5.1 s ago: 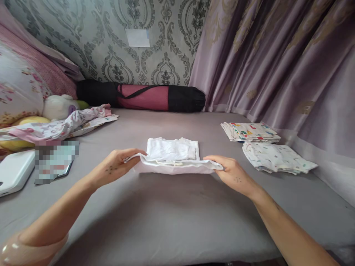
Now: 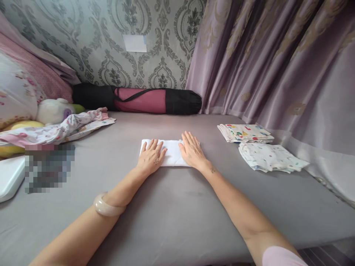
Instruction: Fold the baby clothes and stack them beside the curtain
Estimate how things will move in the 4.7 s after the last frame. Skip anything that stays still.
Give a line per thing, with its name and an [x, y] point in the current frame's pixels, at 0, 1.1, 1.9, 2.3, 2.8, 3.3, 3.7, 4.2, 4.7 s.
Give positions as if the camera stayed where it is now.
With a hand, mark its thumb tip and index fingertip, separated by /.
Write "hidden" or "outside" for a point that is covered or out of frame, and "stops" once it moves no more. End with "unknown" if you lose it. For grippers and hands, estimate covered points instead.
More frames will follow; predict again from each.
left hand: [165, 150]/[163, 143] [74, 171]/[60, 164] [125, 154]/[121, 146] [167, 154]/[164, 149] [161, 153]/[160, 149] [154, 149]/[155, 145] [146, 149]/[151, 147] [140, 149]/[146, 143] [138, 142]/[141, 138]
right hand: [181, 144]/[183, 135] [175, 152]/[176, 144] [175, 152]/[176, 144] [175, 152]/[176, 144] [167, 152]/[170, 143] [165, 149]/[167, 142] [159, 152]/[163, 144] [154, 147]/[157, 140] [142, 151]/[147, 142]

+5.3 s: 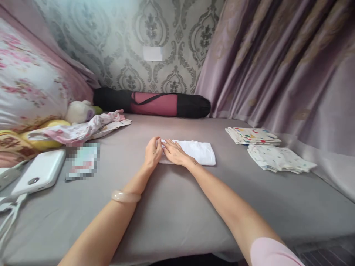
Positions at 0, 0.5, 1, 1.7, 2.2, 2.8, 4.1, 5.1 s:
left hand: [160, 140]/[161, 138] [174, 152]/[172, 146] [176, 151]/[175, 144] [176, 152]/[176, 146] [172, 152]/[170, 146] [172, 153]/[171, 147] [185, 148]/[182, 142] [168, 143]/[167, 140]
right hand: [164, 148]/[161, 143] [177, 151]/[178, 144] [197, 143]/[196, 137] [198, 150]/[196, 145] [202, 152]/[201, 146] [188, 153]/[186, 145] [189, 147]/[189, 140] [200, 145]/[197, 142]

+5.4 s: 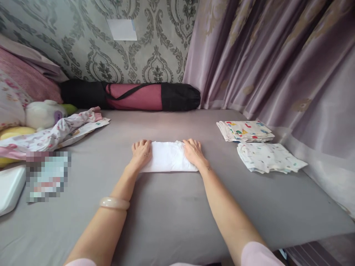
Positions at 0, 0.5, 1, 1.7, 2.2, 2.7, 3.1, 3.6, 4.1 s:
left hand: [149, 148]/[151, 142] [147, 148]/[152, 144] [147, 146]/[148, 145] [141, 148]/[145, 144] [160, 150]/[165, 142] [163, 150]/[156, 143] [152, 149]/[146, 142] [158, 152]/[157, 145] [146, 146]/[151, 141]
right hand: [186, 147]/[183, 142] [186, 146]/[184, 145] [188, 146]/[185, 145] [192, 151]/[189, 151] [167, 150]/[165, 139] [177, 149]/[178, 142] [182, 148]/[187, 141] [180, 150]/[182, 143] [165, 148]/[167, 139]

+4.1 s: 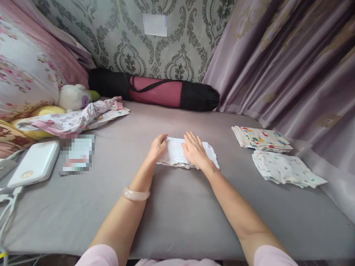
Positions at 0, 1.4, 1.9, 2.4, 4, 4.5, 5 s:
white baby shirt: [185, 153] [187, 155] [193, 157] [227, 159] [290, 171] [302, 173] [290, 167]
left hand: [165, 139]/[169, 135] [164, 141]/[158, 145] unknown
right hand: [185, 144]/[185, 136] [207, 144]/[207, 138] [206, 153]/[209, 153] [233, 159]/[232, 155] [296, 157]/[297, 156] [271, 154]/[274, 152] [199, 155]/[202, 146]

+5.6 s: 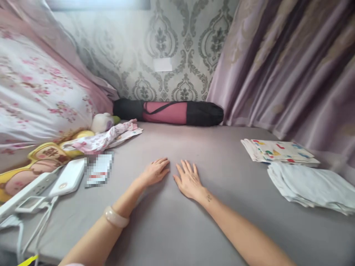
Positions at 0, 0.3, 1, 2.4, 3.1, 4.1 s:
pink patterned baby garment: [105, 138] [105, 138] hidden [198, 152] [201, 173] [208, 168]
left hand: [171, 171]/[171, 162] [148, 156]/[149, 154] unknown
right hand: [175, 176]/[177, 165] [175, 176]/[176, 165] [176, 175]/[177, 164] [212, 155]/[213, 148] [204, 162]/[201, 160] [222, 149]/[219, 148]

